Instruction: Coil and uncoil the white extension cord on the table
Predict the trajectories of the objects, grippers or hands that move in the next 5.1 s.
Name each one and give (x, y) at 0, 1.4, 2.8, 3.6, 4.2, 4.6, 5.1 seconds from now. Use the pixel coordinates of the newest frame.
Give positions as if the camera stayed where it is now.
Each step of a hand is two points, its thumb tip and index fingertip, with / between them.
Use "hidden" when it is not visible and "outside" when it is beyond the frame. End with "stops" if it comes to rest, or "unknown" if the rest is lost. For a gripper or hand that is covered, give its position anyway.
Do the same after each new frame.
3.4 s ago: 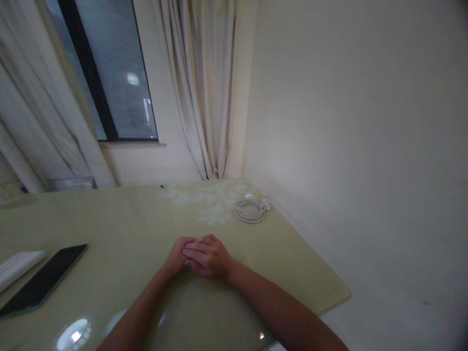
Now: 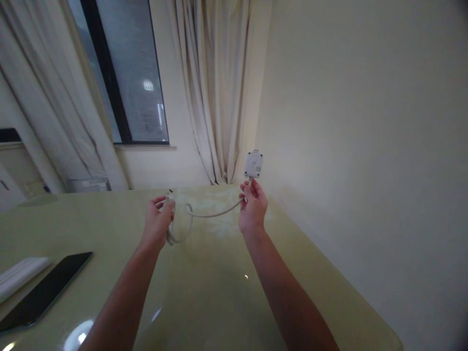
white extension cord: (196, 215) (198, 239) (182, 260) (181, 259) (183, 256) (194, 246) (204, 234)
left hand: (175, 199)/(166, 199) (166, 196)/(167, 193) (165, 191)/(163, 183) (172, 192)/(172, 181) (166, 188)/(172, 180) (137, 182)/(127, 181) (128, 178)/(122, 178)
right hand: (246, 185)/(251, 179) (270, 179)/(269, 181) (273, 180)/(272, 181) (267, 185)/(267, 184) (255, 179)/(258, 178) (258, 179)/(263, 175) (252, 182)/(251, 178)

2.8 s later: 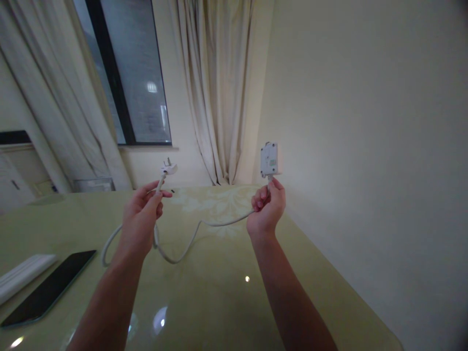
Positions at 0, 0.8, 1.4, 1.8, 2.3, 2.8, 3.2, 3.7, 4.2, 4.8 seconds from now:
white extension cord: (179, 259) (178, 258) (181, 255) (192, 246) (202, 235) (197, 254) (178, 259) (168, 249) (184, 240) (182, 238)
left hand: (165, 192)/(163, 184) (172, 192)/(172, 182) (166, 189)/(172, 181) (137, 182)/(128, 182) (129, 179)/(123, 179) (143, 182)/(138, 179) (159, 184)/(159, 173) (148, 182)/(153, 199) (189, 238)/(199, 230) (232, 281)/(229, 266)
right hand: (271, 181)/(271, 182) (266, 186)/(265, 185) (254, 180)/(257, 179) (257, 180)/(262, 176) (251, 183)/(250, 179) (239, 186)/(234, 177) (237, 187)/(235, 190) (276, 185)/(274, 187) (306, 188)/(307, 187) (311, 187)/(311, 184)

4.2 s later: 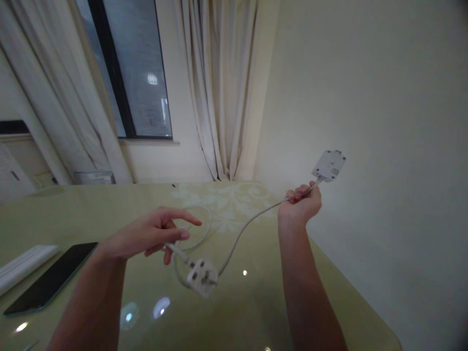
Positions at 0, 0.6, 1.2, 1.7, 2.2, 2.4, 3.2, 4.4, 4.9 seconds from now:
white extension cord: (186, 234) (185, 232) (173, 238) (165, 208) (165, 254) (168, 256) (147, 259) (130, 245) (135, 233)
left hand: (192, 232)/(201, 225) (234, 276)/(230, 261) (217, 208)/(219, 212) (201, 196)/(194, 186) (218, 200)/(213, 190) (228, 204)/(225, 200) (214, 194)/(213, 202) (196, 189)/(191, 191) (176, 178)/(184, 194)
right hand: (311, 186)/(312, 185) (316, 184)/(317, 182) (323, 188)/(324, 184) (298, 182)/(297, 180) (265, 182)/(264, 183) (252, 182)/(250, 183) (223, 188)/(228, 175) (202, 204)/(224, 180) (185, 234)/(190, 235)

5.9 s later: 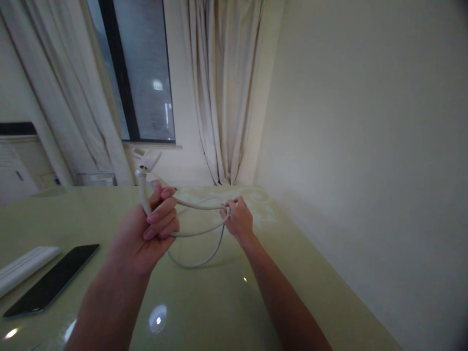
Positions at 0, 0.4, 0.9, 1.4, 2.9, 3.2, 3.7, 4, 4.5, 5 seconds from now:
white extension cord: (208, 230) (206, 228) (217, 220) (209, 219) (219, 240) (226, 242) (235, 237) (230, 237) (237, 226) (219, 225)
left hand: (163, 193)/(158, 198) (133, 195)/(119, 197) (174, 187)/(177, 198) (177, 182)/(187, 197) unknown
right hand: (223, 208)/(224, 208) (218, 206)/(222, 214) (236, 195)/(237, 203) (222, 231)/(221, 215) (217, 196)/(215, 216) (216, 205)/(210, 221) (222, 202)/(209, 216) (228, 192)/(214, 204) (236, 188)/(218, 194) (229, 191)/(217, 201)

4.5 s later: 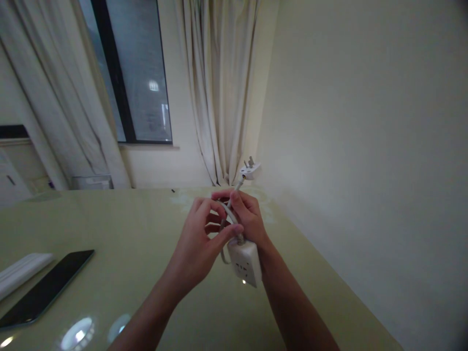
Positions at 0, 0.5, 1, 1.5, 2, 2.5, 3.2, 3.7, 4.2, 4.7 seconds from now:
white extension cord: (234, 229) (216, 228) (213, 228) (216, 224) (223, 219) (228, 213) (213, 217) (186, 221) (206, 240) (215, 237)
left hand: (239, 223)/(224, 221) (235, 224)/(233, 229) (225, 202)/(235, 207) (217, 200)/(227, 201) (223, 213)/(222, 212) (225, 215)/(227, 206) (197, 201)/(194, 196) (127, 195)/(113, 189) (91, 202)/(76, 198) (118, 187)/(118, 185)
right hand: (232, 191)/(214, 197) (225, 193)/(213, 203) (240, 184)/(229, 195) (228, 190)/(225, 200) (230, 190)/(235, 199) (240, 189)/(243, 187) (231, 190)/(227, 190) (306, 185)/(296, 189) (316, 186)/(307, 191) (288, 177)/(286, 178)

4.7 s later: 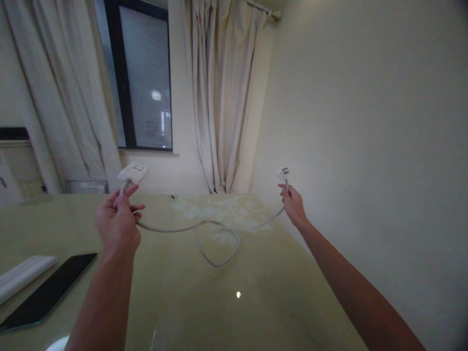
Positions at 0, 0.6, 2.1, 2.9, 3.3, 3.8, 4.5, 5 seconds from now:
white extension cord: (217, 241) (215, 245) (214, 255) (225, 236) (225, 235) (232, 228) (234, 229) (231, 223)
left hand: (131, 191)/(131, 189) (174, 193)/(173, 190) (189, 254)/(186, 245) (177, 240)/(178, 242) (176, 238)/(175, 240) (184, 199)/(182, 188) (230, 214)/(231, 213) (230, 211)/(229, 210)
right hand: (283, 187)/(282, 187) (230, 212)/(228, 207) (226, 240)/(230, 223) (256, 219)/(255, 214) (261, 217)/(261, 213) (245, 210)/(248, 221) (235, 201)/(229, 216) (227, 211)/(223, 215)

